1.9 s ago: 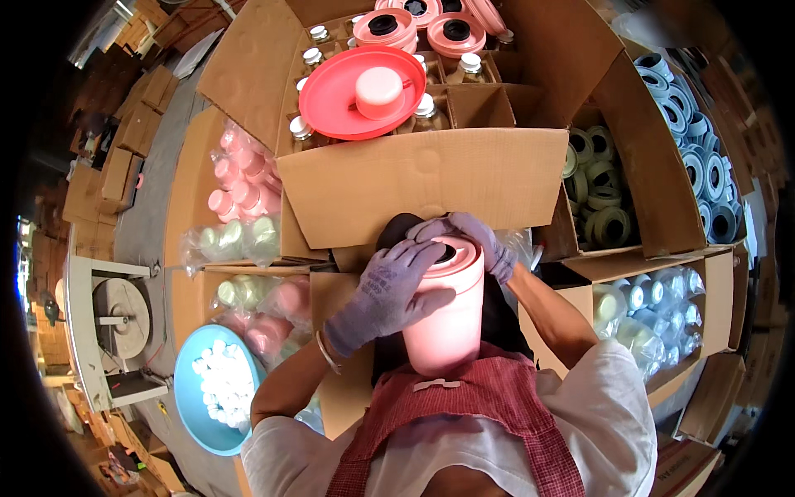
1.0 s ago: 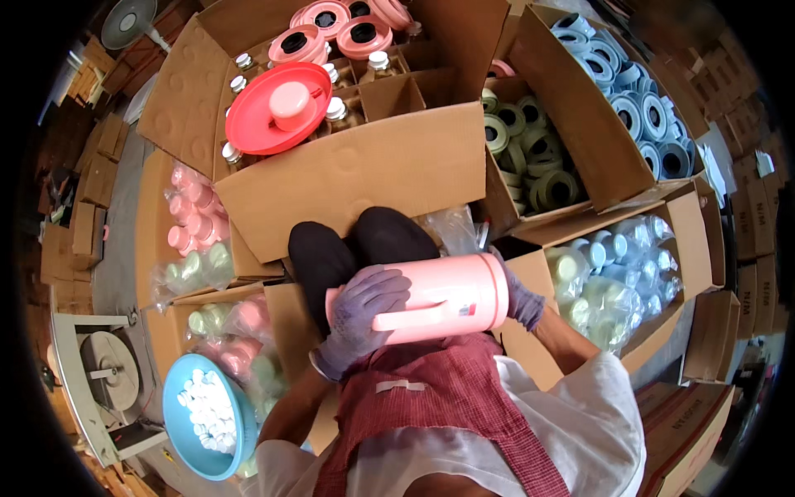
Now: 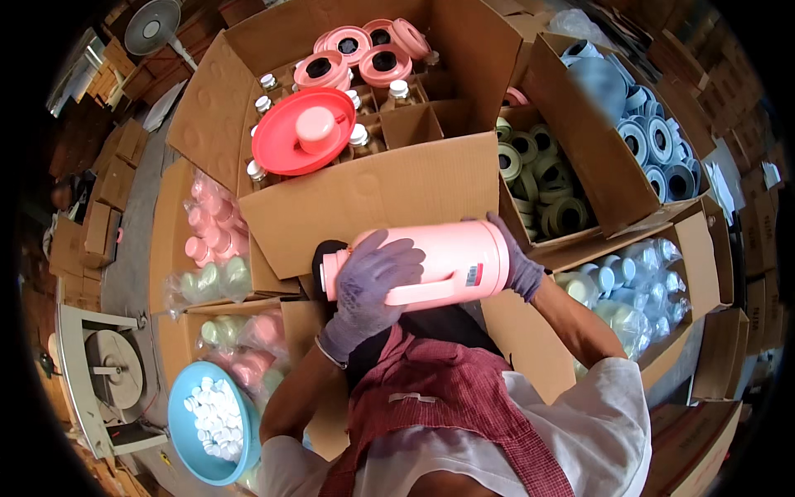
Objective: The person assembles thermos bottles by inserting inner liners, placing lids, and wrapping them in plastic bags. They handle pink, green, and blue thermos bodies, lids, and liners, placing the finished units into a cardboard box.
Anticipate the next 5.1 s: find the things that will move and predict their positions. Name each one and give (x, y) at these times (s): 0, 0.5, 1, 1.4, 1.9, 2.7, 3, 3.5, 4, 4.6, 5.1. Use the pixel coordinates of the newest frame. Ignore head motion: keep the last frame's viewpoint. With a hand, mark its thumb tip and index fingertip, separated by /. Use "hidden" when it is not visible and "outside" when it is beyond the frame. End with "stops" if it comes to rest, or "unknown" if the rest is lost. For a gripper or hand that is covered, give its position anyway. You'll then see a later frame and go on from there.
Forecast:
pink thermos body: (422, 265) (423, 301) (415, 285) (402, 268) (350, 269) (279, 193) (288, 189) (328, 310) (331, 297) (328, 274) (329, 266)
pink thermos base: (497, 257) (482, 266) (485, 250) (479, 260) (369, 207) (206, 176) (217, 158) (326, 271) (360, 257) (383, 246) (373, 246)
pink cup lid: (316, 128) (316, 128) (316, 128) (316, 128) (316, 128) (364, 219) (371, 240) hidden hidden (241, 309) (241, 287)
red two-pronged wrench: hidden hidden hidden hidden hidden (306, 133) (306, 133) (312, 133) (354, 254) (404, 237) (412, 254)
left hand: (401, 281)/(408, 268) (380, 292)/(386, 284) (365, 271)/(374, 263) (380, 252)/(392, 238) (284, 275)/(294, 274) (287, 243)/(301, 219) (309, 243)/(292, 223) (273, 313)/(280, 304) (291, 286)/(294, 279) (279, 278)/(278, 268) (271, 231)/(278, 238)
right hand: (486, 210)/(459, 215) (459, 246)/(439, 209) (469, 222)/(451, 190) (468, 227)/(451, 220) (367, 240)/(338, 195) (368, 259)/(383, 195) (372, 230)/(368, 215) (320, 136)/(320, 128) (375, 256)/(355, 254) (392, 239)/(393, 248) (411, 248)/(402, 240)

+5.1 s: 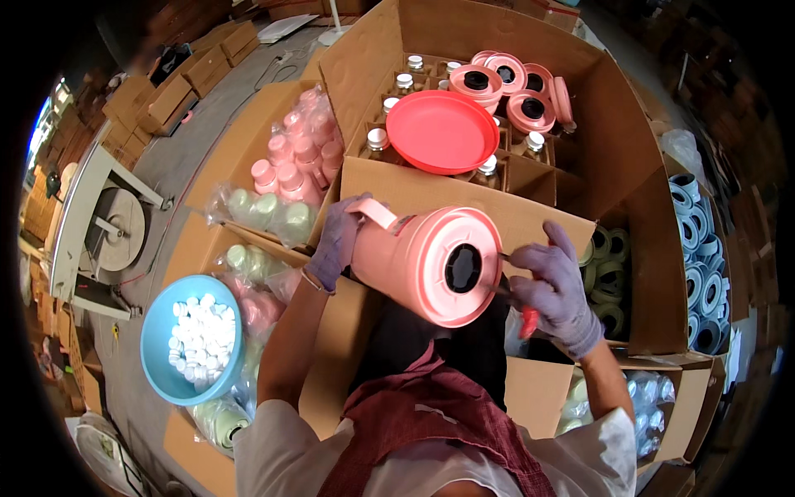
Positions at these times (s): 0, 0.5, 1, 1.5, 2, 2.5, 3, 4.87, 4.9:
pink thermos body: (400, 261) (394, 286) (428, 260) (468, 328) (468, 328) (468, 328) (468, 328) (317, 319) (303, 308)
pink thermos base: (460, 267) (452, 295) (481, 304) hidden hidden hidden hidden hidden hidden
pink cup lid: (319, 240) (330, 220) (340, 201) (483, 260) (483, 260) (483, 260) (483, 260) (243, 302) (227, 302)
red two-pronged wrench: (530, 304) (495, 313) (497, 310) (463, 155) (453, 148) stops
clear plastic bag: hidden hidden hidden hidden (321, 136) (329, 126) (338, 111) (317, 327) (306, 317)
left hand: (371, 203)/(374, 213) (392, 254)/(395, 242) (380, 216)/(387, 202) (408, 290)/(418, 274) (340, 147)/(330, 141) (346, 134)/(342, 133) (300, 120)/(320, 100) (294, 350)/(292, 338) (287, 346)/(284, 335)
right hand: (514, 294)/(515, 285) (490, 322)/(481, 313) (497, 293)/(489, 302) (476, 156)/(476, 142) (523, 199)/(521, 189) (554, 223)/(555, 212) (408, 185)/(399, 168) (402, 317)/(391, 295) (383, 297)/(371, 277)

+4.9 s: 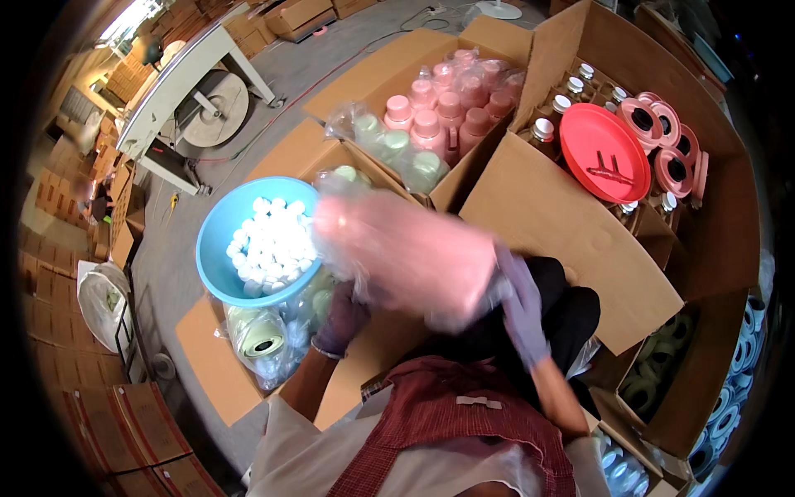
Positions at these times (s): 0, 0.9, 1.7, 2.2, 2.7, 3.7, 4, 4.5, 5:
pink thermos body: (412, 258) (368, 211) stops
pink cup lid: (333, 220) (372, 200) stops
clear plastic bag: (410, 268) (366, 211) stops
clear plastic bag: (347, 181) (339, 178) (338, 192) (375, 179) (563, 260) hidden hidden (592, 369) (592, 369)
green thermos body: (358, 187) (358, 187) (358, 187) (358, 187) (358, 187) (358, 187) (352, 190) (459, 158) (525, 340)
green cup lid: (345, 176) (345, 176) (345, 176) (345, 176) (348, 179) (608, 286) (650, 176) (636, 158) (636, 158)
left hand: (370, 287)/(372, 275) (364, 169)/(357, 168) (348, 182)/(338, 177) (419, 207)/(418, 197) (357, 185)/(348, 164) (415, 159)/(405, 137) (354, 186)/(344, 168) (356, 174)/(354, 143) (564, 299)/(576, 299)
right hand: (501, 284)/(496, 259) (498, 276)/(499, 259) (449, 226)/(447, 203) (423, 216)/(423, 178) (623, 274)/(631, 263) (590, 305)/(602, 283) (638, 198)/(650, 185) (601, 236)/(619, 200) (596, 313)/(603, 303)

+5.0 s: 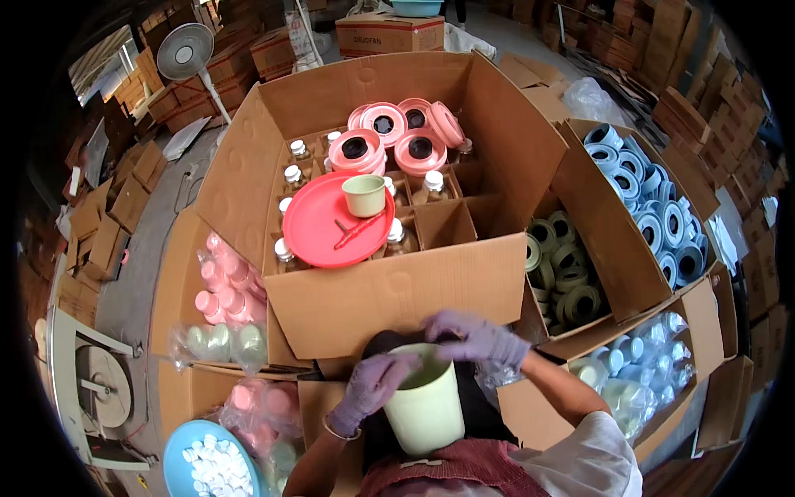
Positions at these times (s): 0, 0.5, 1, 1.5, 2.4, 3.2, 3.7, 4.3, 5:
green thermos body: (422, 401) (425, 396) (428, 393) (428, 393) (387, 402) (407, 372) (411, 349) (441, 401) (429, 411)
silver glass liner: (432, 189) (433, 194) (444, 188) (406, 314) (442, 392) (448, 359) (441, 363) (433, 368) (422, 379)
green thermos base: hidden hidden hidden hidden hidden hidden (602, 306) (584, 312) (462, 297)
left hand: (398, 368)/(408, 358) (417, 360)/(428, 346) (391, 225)/(423, 222) (387, 295)/(376, 252) (367, 407)/(368, 386) (397, 366)/(397, 358) (374, 330)/(373, 318) (428, 376)/(414, 370) (418, 278)/(431, 265)
right hand: (439, 345)/(439, 332) (423, 201)/(425, 172) (459, 195)/(458, 161) (475, 364)/(476, 324) (447, 437)/(434, 379) (422, 383)/(409, 327) (470, 417)/(492, 362) (583, 299)/(596, 295) (477, 300)/(453, 297)

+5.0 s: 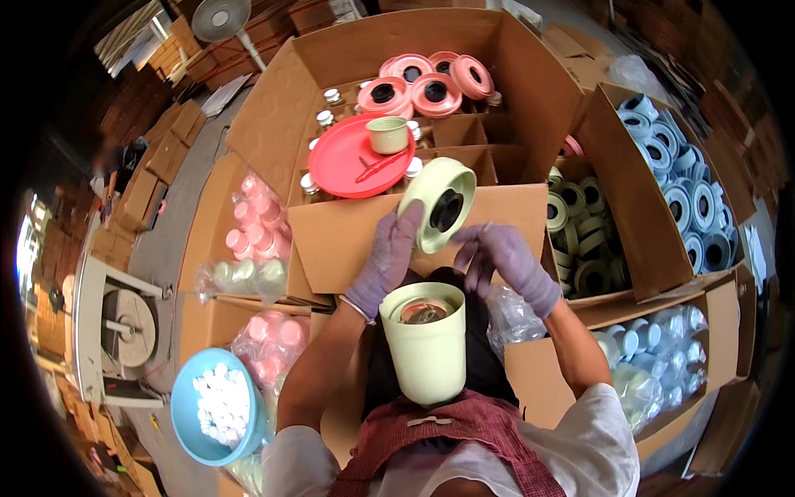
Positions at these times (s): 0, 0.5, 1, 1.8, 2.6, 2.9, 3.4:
green thermos body: (426, 344) (426, 344) (426, 344) (420, 357) (456, 354) (456, 350) (453, 317)
green thermos base: (439, 205) (442, 241) (388, 215) (399, 305) (524, 366) (522, 345) (524, 323)
left hand: (419, 205)/(437, 198) (452, 287)/(464, 232) (411, 233)/(401, 200) (409, 339)/(418, 305) (438, 374)/(458, 359) (423, 335)/(434, 314) (421, 312)/(427, 301)
right hand: (475, 231)/(455, 229) (445, 287)/(432, 252) (410, 232)/(413, 197) (429, 272)/(406, 281) (517, 316)/(492, 324) (512, 315)/(508, 292) (528, 267)/(500, 273)

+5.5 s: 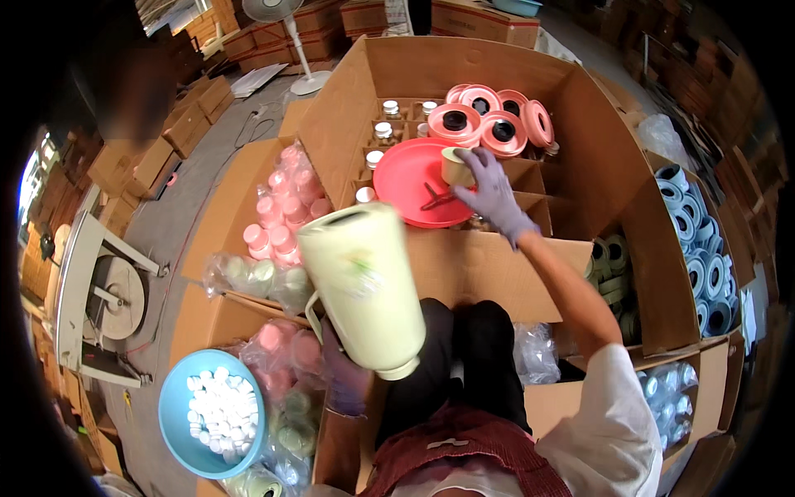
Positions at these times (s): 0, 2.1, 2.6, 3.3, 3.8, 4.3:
red two-pronged wrench: (440, 199) (439, 191) (496, 330) (520, 329) (457, 191) (468, 207)
green thermos body: (364, 290) (396, 334) (398, 362) (423, 343) (462, 389) (464, 386)
green cup lid: (458, 165) hidden hidden hidden (468, 321) (453, 323)
green thermos base: (345, 220) (416, 289) (437, 337) (492, 334) hidden hidden
left hand: (354, 319)/(349, 300) (350, 340)/(343, 321) (391, 333)/(401, 323) (373, 308)/(375, 305) (471, 379)/(475, 365) (440, 280)/(447, 271)
right hand: (452, 188)/(459, 152) (446, 195)/(443, 184) (497, 348)/(483, 342) (499, 330)/(502, 339) (456, 197)/(460, 184) (525, 350)/(535, 339)

